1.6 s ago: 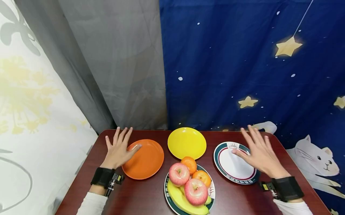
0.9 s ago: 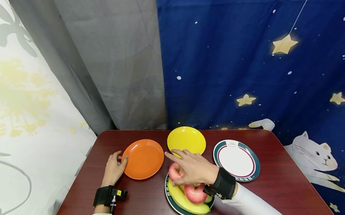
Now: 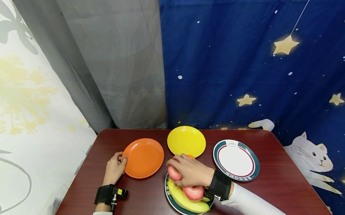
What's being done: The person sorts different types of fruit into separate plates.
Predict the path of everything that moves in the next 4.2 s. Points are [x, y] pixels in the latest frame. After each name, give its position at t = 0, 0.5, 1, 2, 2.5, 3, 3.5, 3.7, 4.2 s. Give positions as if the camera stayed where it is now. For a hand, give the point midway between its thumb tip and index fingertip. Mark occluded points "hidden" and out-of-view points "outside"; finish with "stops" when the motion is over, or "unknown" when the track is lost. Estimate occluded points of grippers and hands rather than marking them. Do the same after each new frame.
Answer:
pink-red apple: [175, 172] [177, 167] [164, 140] [135, 151] stops
right hand: [173, 175] [174, 172] [159, 144] [134, 154] [132, 148] [162, 160] [179, 194] [183, 193] [185, 191]

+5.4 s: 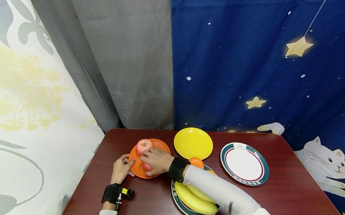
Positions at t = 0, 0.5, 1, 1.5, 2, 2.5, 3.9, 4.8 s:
orange mandarin: [196, 163] [196, 163] [196, 163] [196, 163] [195, 167] [195, 165] [186, 141] [188, 140]
left hand: [137, 157] [136, 157] [138, 145] [180, 137] [182, 140] [181, 142] stops
right hand: [147, 167] [146, 168] [176, 152] [189, 158] [187, 167] [190, 164] [185, 142] [201, 161]

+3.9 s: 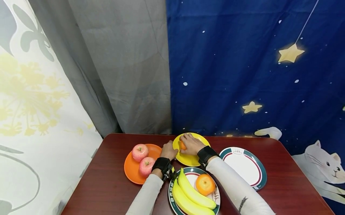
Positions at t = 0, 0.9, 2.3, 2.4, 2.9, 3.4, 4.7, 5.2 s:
orange mandarin: [205, 185] [205, 185] [202, 151] [203, 144] [199, 146] stops
left hand: [178, 148] [178, 147] [178, 148] [178, 147] [178, 147] [178, 147] [202, 193] [204, 199]
right hand: [183, 147] [198, 165] [199, 150] [199, 144] [197, 147] [196, 143] [266, 166] [263, 167]

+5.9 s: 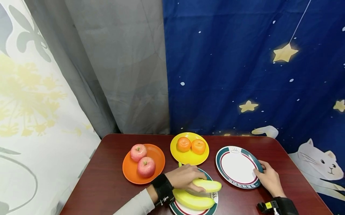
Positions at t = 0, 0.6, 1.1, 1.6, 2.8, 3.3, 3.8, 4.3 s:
yellow banana: [198, 183] [230, 153] [234, 167] [233, 167] [232, 167] [232, 167] [232, 167] hidden
yellow banana: [190, 201] [190, 201] [190, 201] [190, 201] [190, 200] [191, 199] [225, 172] [237, 172]
left hand: [209, 187] [238, 156] [242, 172] [241, 172] [202, 205] [203, 203] [235, 177] [248, 176]

